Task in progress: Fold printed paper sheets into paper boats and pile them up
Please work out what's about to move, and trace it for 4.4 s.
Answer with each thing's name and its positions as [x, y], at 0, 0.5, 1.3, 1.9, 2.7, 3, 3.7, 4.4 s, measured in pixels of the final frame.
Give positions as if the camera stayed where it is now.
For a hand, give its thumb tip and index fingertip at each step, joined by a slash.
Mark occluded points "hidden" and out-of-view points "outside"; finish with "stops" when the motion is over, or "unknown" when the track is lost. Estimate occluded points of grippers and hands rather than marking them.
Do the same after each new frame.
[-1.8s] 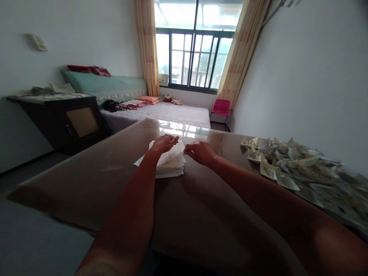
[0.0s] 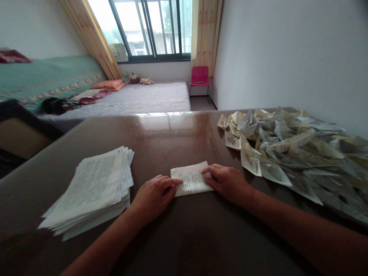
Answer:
printed paper sheet: [191, 179] [191, 180] [195, 180] [196, 182] [198, 194] [196, 204] [195, 194] [192, 191]
left hand: [176, 187]/[182, 183] [177, 187]/[182, 181] [195, 212]/[201, 190] [175, 200]/[182, 196] [177, 191]/[186, 183] [176, 190]/[182, 185] [167, 219]/[188, 211] unknown
right hand: [206, 179]/[202, 174] [203, 178]/[202, 174] [210, 198]/[208, 195] [216, 198]/[216, 199] [206, 208]/[207, 206] [207, 214]/[209, 213] [202, 190]/[203, 187] [200, 186]/[199, 175]

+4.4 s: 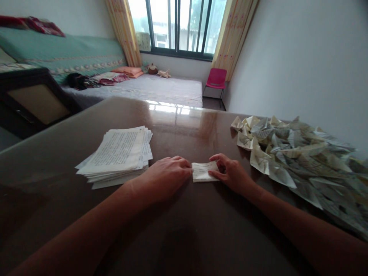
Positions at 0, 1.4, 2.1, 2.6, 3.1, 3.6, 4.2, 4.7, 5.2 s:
printed paper sheet: [205, 172] [205, 172] [209, 170] [214, 169] [210, 169] [209, 168] stops
right hand: [210, 171]/[210, 162] [215, 189]/[217, 178] [219, 179]/[214, 171] [220, 162]/[217, 149] [219, 186]/[216, 170] [218, 179]/[223, 184] [217, 177]/[222, 179] [219, 188]/[213, 181] [225, 184]/[221, 183]

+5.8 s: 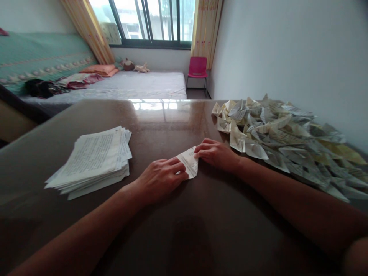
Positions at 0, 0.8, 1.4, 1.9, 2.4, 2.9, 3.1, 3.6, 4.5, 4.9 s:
left hand: [183, 179]/[187, 177] [184, 165]/[182, 167] [184, 161]/[182, 164] [183, 164]/[185, 162] [179, 181]/[187, 172] [177, 176]/[187, 166] [177, 176]/[187, 167] [183, 173]/[187, 168] [182, 171]/[182, 170] [180, 162]/[182, 157]
right hand: [200, 157]/[196, 160] [201, 170]/[194, 170] [200, 174]/[190, 174] [198, 176]/[192, 175] [201, 183]/[195, 177] [199, 179]/[191, 171] [202, 184]/[196, 178] [196, 157]/[194, 141] [197, 159]/[188, 159] [195, 159]/[191, 157]

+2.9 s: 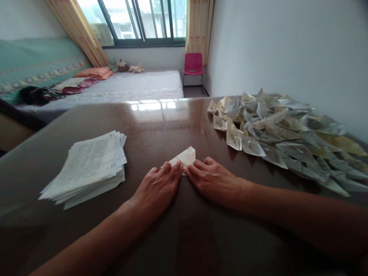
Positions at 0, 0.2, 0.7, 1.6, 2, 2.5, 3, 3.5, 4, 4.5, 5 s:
printed paper sheet: [184, 160] [185, 161] [184, 162] [181, 159] [183, 157] [194, 178] [185, 176] [179, 177] stops
left hand: [173, 179]/[183, 168] [173, 179]/[183, 169] [178, 176]/[183, 170] [178, 174]/[178, 172] [174, 165]/[176, 160] [176, 180]/[192, 173] [180, 192]/[186, 173] [172, 189]/[184, 174] [175, 187]/[177, 185] [173, 195]/[179, 183] [172, 191]/[184, 175]
right hand: [195, 181]/[187, 173] [198, 186]/[192, 180] [191, 159]/[189, 142] [191, 161]/[183, 161] [190, 161]/[187, 158] [193, 158]/[191, 159] [195, 182]/[187, 173] [188, 191]/[185, 176] [185, 192]/[186, 176] [185, 193]/[184, 176] [186, 195]/[182, 175]

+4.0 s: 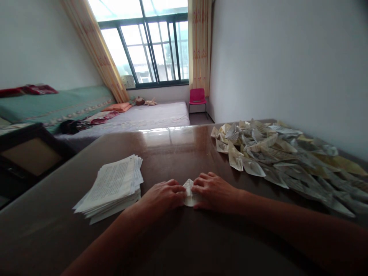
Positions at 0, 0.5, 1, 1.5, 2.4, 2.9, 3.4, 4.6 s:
left hand: [185, 204]/[187, 203] [184, 211]/[189, 201] [183, 208]/[193, 193] [182, 204]/[189, 196] [184, 198]/[188, 194] [188, 198]/[191, 192] [187, 195]/[187, 194] [182, 185]/[184, 186]
right hand: [194, 208]/[194, 194] [194, 209]/[193, 195] [195, 211]/[191, 193] [198, 200]/[196, 197] [201, 201]/[195, 192] [196, 201]/[197, 190] [192, 199]/[195, 188] [200, 181]/[202, 182]

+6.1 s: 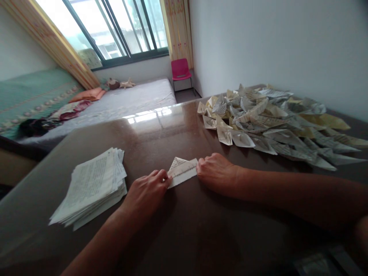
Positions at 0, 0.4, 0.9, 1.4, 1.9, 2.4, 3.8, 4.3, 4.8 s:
printed paper sheet: [182, 172] [182, 174] [184, 190] [176, 156] [180, 166] stops
left hand: [163, 186]/[172, 182] [168, 183]/[168, 185] [181, 178]/[180, 177] [168, 165]/[162, 153] [173, 179]/[176, 177] [169, 168]/[170, 168] [176, 179]/[187, 170] [178, 173]/[183, 161] [178, 178]/[181, 173]

